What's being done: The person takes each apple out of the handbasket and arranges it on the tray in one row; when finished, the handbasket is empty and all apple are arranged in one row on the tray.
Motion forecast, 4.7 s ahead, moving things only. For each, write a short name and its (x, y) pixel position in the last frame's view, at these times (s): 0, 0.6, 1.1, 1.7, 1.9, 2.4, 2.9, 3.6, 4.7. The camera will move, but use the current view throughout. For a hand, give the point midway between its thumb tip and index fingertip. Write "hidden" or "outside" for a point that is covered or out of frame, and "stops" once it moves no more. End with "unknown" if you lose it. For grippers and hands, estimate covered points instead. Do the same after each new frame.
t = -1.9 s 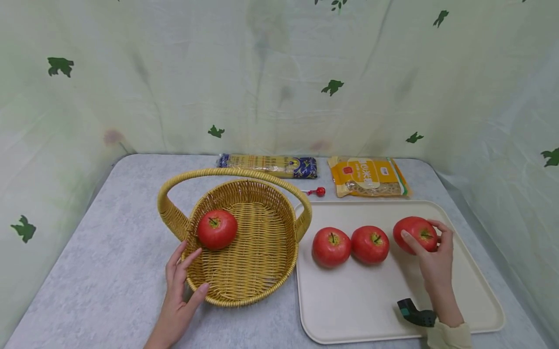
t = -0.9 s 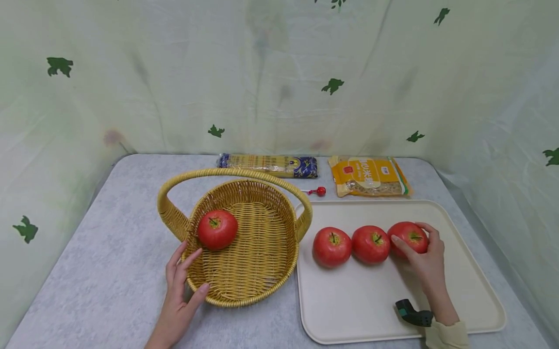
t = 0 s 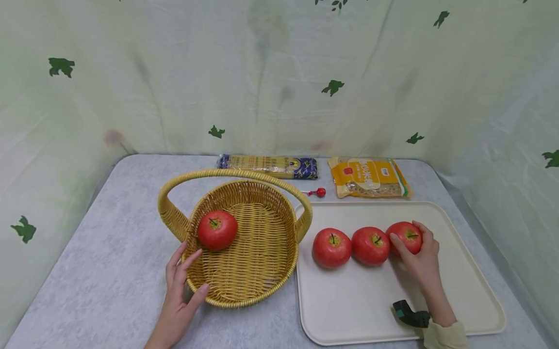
right hand: (397, 229) (390, 230) (334, 241) (263, 245) (242, 242) (211, 226) (205, 221) (201, 231) (207, 235)

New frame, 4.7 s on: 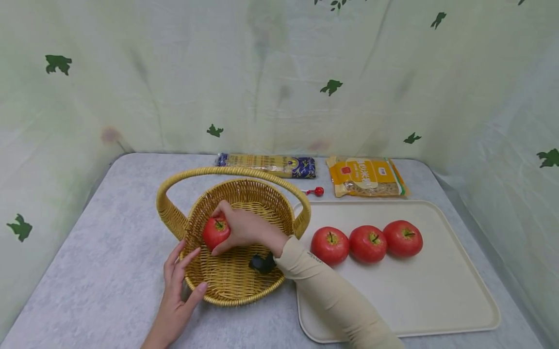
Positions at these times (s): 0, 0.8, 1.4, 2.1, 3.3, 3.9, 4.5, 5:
red apple: (218, 232) (222, 233) (224, 226) (227, 223) (247, 243) (272, 251) (319, 245) (362, 233)
right hand: (206, 234) (208, 236) (209, 229) (211, 225) (230, 245) (257, 251) (310, 245) (356, 232)

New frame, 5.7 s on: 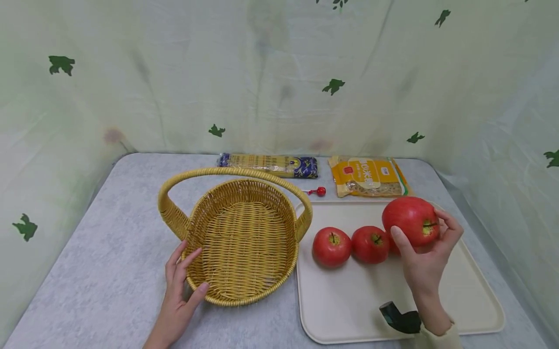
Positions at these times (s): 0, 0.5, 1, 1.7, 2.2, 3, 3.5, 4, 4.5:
red apple: (411, 222) (434, 221) (446, 222) (445, 224) (443, 227) (439, 230) stops
right hand: (407, 218) (429, 216) (443, 214) (443, 216) (438, 217) (433, 221) stops

